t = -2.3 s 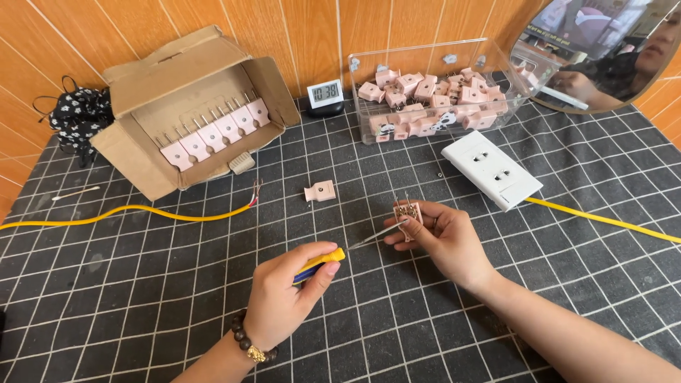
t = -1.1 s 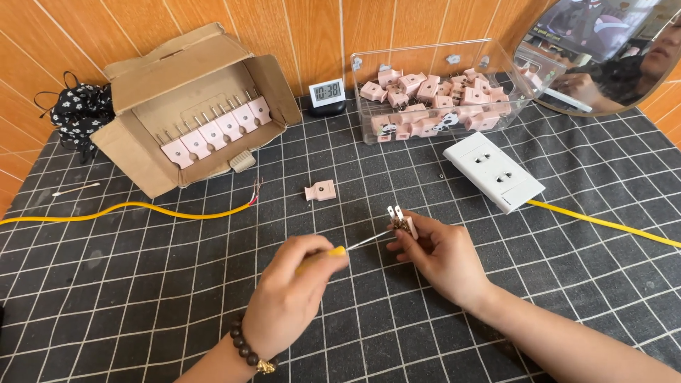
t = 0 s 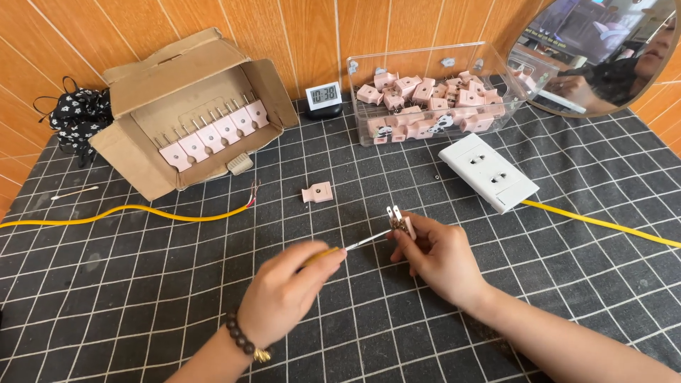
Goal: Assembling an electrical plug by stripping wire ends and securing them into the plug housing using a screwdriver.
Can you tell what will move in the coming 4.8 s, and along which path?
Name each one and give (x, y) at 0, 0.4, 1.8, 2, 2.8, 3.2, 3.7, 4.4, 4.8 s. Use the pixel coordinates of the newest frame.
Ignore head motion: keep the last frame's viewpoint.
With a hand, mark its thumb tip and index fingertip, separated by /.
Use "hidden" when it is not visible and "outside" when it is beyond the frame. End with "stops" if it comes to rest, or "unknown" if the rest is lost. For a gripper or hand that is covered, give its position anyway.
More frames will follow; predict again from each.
yellow-handled screwdriver: (340, 251) (297, 222) (309, 228) stops
pink plug body with prongs: (402, 224) (409, 216) (397, 235) (395, 237) (373, 253) (368, 258) (368, 265) (368, 270) (372, 269)
pink plug cover: (318, 193) (334, 208) (367, 279) (367, 282) (364, 276) (364, 277) (363, 274) (363, 277) (369, 274)
left hand: (333, 266)/(339, 251) (288, 234)/(304, 219) (361, 304)/(366, 274) (361, 302)/(367, 273) (367, 300)/(357, 254) (369, 299)/(360, 254) (366, 294)/(361, 252) (365, 294)/(362, 258) (367, 300)/(362, 258)
right hand: (396, 236)/(389, 230) (401, 221)/(396, 210) (392, 236)/(377, 241) (391, 237)/(379, 239) (381, 263)/(357, 257) (380, 276)/(354, 264) (384, 283)/(351, 263) (369, 292)/(353, 281) (369, 288)/(356, 269)

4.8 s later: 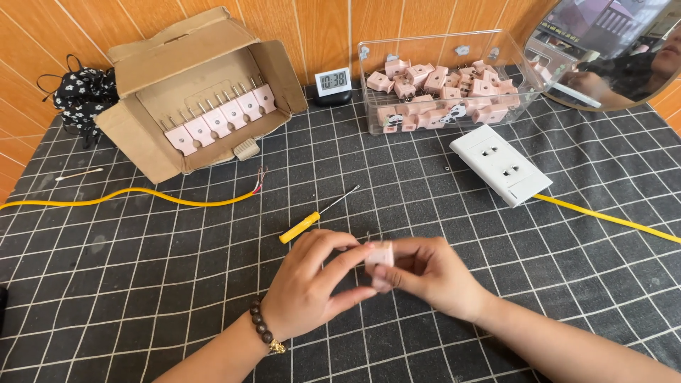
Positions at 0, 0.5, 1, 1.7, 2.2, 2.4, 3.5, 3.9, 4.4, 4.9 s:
pink plug body with prongs: (381, 259) (430, 185) (432, 186) (368, 281) (396, 239) (391, 239) (368, 265) (394, 217) (392, 215) (379, 228)
pink plug cover: (379, 264) (429, 188) (431, 189) (368, 284) (396, 245) (391, 245) (369, 272) (392, 223) (391, 220) (379, 233)
left hand: (376, 289)/(372, 247) (357, 270)/(365, 252) (356, 270)/(365, 256) (338, 245)/(345, 230) (360, 278)/(364, 256) (360, 274)/(358, 271) (357, 266)/(366, 264) (344, 256)/(349, 248) (355, 281)/(358, 275) (355, 278)/(352, 275)
right hand: (378, 278)/(364, 258) (430, 197)/(438, 171) (432, 195)/(440, 192) (371, 295)/(355, 261) (393, 255)/(384, 239) (386, 259)/(382, 237) (371, 290)/(359, 259) (390, 235)/(386, 216) (388, 234)/(386, 214) (377, 250)/(371, 226)

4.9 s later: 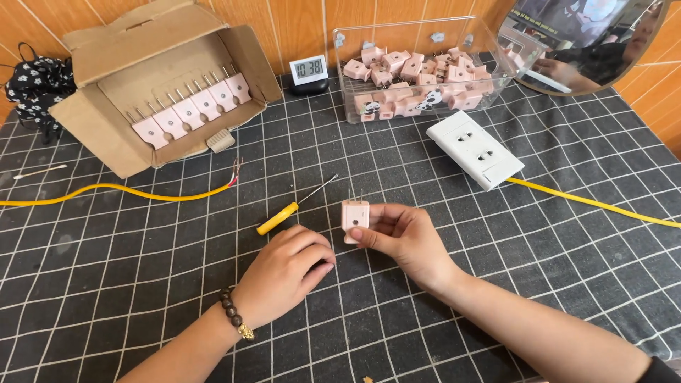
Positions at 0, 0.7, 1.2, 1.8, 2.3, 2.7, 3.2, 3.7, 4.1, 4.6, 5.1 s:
yellow-handled screwdriver: (296, 205) (296, 205) (296, 205) (294, 207) (302, 214) (319, 237) (318, 239) (319, 235) stops
pink plug body with prongs: (355, 215) (335, 246) (340, 239) (374, 211) (381, 199) (385, 195) (381, 204) stops
pink plug cover: (355, 220) (336, 252) (341, 244) (373, 215) (380, 203) (383, 199) (376, 208) stops
left hand: (333, 266)/(330, 263) (322, 249)/(314, 227) (328, 254)/(323, 221) (287, 223)/(290, 203) (301, 230)/(298, 215) (312, 249)/(313, 230) (308, 240)/(311, 234) (313, 247)/(313, 223) (296, 235)/(310, 227) (309, 242)/(315, 227) (295, 233)/(311, 226)
right hand: (353, 237)/(348, 213) (339, 269)/(327, 242) (342, 259)/(331, 236) (371, 228)/(370, 215) (377, 214)/(379, 209) (380, 214)/(382, 205) (376, 224)/(382, 211) stops

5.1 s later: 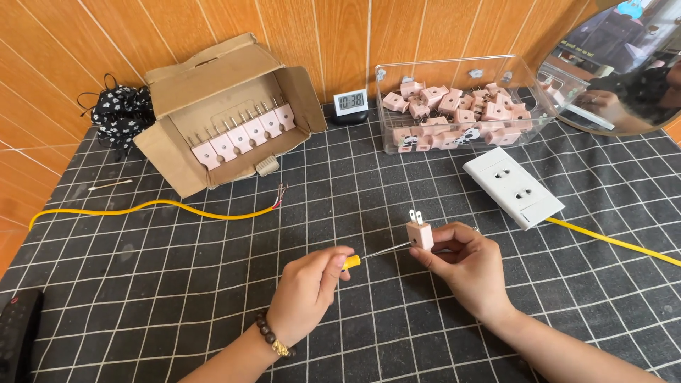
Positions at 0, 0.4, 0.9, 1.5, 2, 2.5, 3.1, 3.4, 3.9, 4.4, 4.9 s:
yellow-handled screwdriver: (358, 260) (358, 260) (359, 259) (361, 265) (365, 267) (369, 260) (371, 267) (376, 276) (368, 269) (371, 283) (369, 283)
pink plug body with prongs: (421, 235) (420, 236) (420, 236) (427, 233) (419, 231) (429, 218) (428, 223) (434, 229) (425, 236) (421, 241) (412, 249)
pink plug cover: (416, 238) (414, 239) (415, 239) (422, 236) (415, 234) (427, 222) (425, 228) (429, 233) (419, 239) (416, 245) (408, 252)
left hand: (339, 258)/(352, 252) (347, 265)/(352, 255) (354, 269)/(355, 252) (345, 257)/(366, 250) (363, 278)/(368, 260) (360, 271)/(369, 256) (354, 263)/(376, 277) (357, 269)/(388, 288) (362, 281)/(366, 261) (363, 286)/(388, 294) (363, 293)/(369, 274)
right hand: (415, 254)/(423, 242) (414, 254)/(422, 243) (414, 254)/(422, 243) (419, 253)/(432, 240) (415, 247)/(420, 236) (423, 238)/(422, 220) (418, 245)/(435, 237) (426, 245)/(440, 234) (418, 251)/(430, 247) (414, 260)/(426, 247) (407, 263)/(415, 260)

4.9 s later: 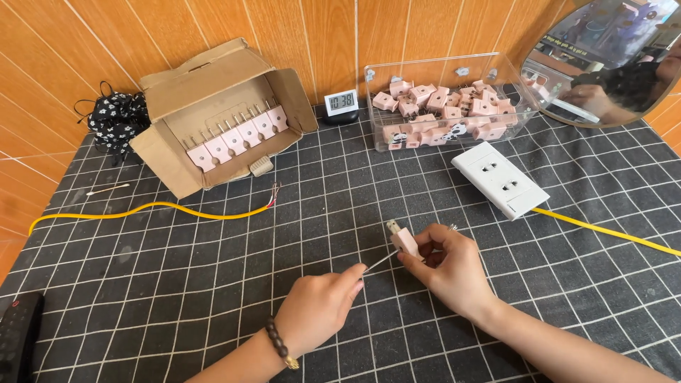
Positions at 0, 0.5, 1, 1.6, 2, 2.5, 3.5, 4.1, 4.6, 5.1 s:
yellow-handled screwdriver: (362, 274) (342, 245) stops
pink plug body with prongs: (405, 243) (436, 205) (387, 251) (359, 273) (341, 257) (239, 122) hidden (265, 91) stops
pink plug cover: (401, 246) (432, 208) (387, 254) (362, 273) (341, 260) (239, 123) hidden (265, 91) stops
left hand: (359, 287)/(364, 269) (344, 256)/(345, 239) (369, 277)/(362, 241) (369, 295)/(352, 264) (348, 272)/(349, 233) (227, 110)/(227, 122) (259, 107)/(267, 102) (364, 261)/(363, 230) (374, 287)/(370, 255) (371, 285)/(369, 253)
right hand: (400, 257)/(408, 253) (430, 216)/(441, 213) (391, 266)/(387, 255) (384, 275)/(373, 266) (382, 281)/(375, 276) (383, 278)/(377, 279) (382, 278)/(377, 281) (383, 277)/(378, 281) (384, 280)/(377, 282) (393, 89)/(396, 81)

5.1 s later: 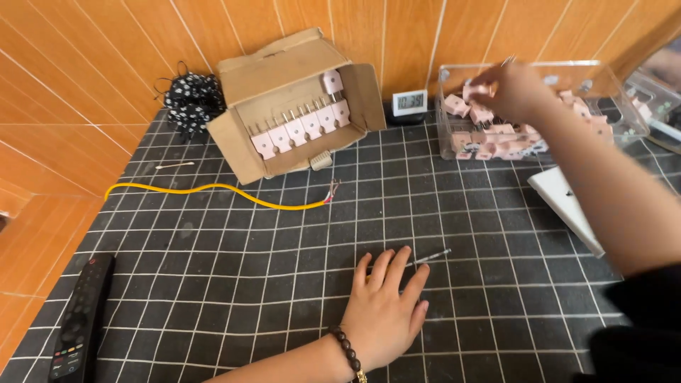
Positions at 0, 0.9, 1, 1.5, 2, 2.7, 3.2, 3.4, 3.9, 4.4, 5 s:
yellow-handled screwdriver: (412, 264) (412, 264) (412, 264) (403, 278) (419, 240) (431, 267) (428, 268) (433, 275) (433, 264) stops
pink two-prong plug: (476, 91) (467, 85) (479, 79) (482, 239) (478, 245) (485, 244) (496, 241) (495, 246) (486, 245) (482, 245) (489, 242)
left hand: (426, 303)/(426, 268) (425, 304)/(424, 270) (425, 305)/(424, 272) (386, 290)/(403, 264) (411, 254)/(411, 226) (413, 274)/(419, 256) (411, 272)/(416, 256) (414, 276)/(423, 263) (411, 267)/(421, 259) (408, 264)/(421, 262) (404, 259)/(422, 258)
right hand: (468, 96)/(471, 87) (465, 92)/(492, 94) (477, 94)/(495, 84) (500, 238)/(472, 242) (500, 246)/(463, 229) (505, 245)/(470, 228) (484, 252)/(483, 229) (478, 257)/(478, 236) (485, 254)/(474, 225) (501, 248)/(475, 227) (492, 250)/(486, 223)

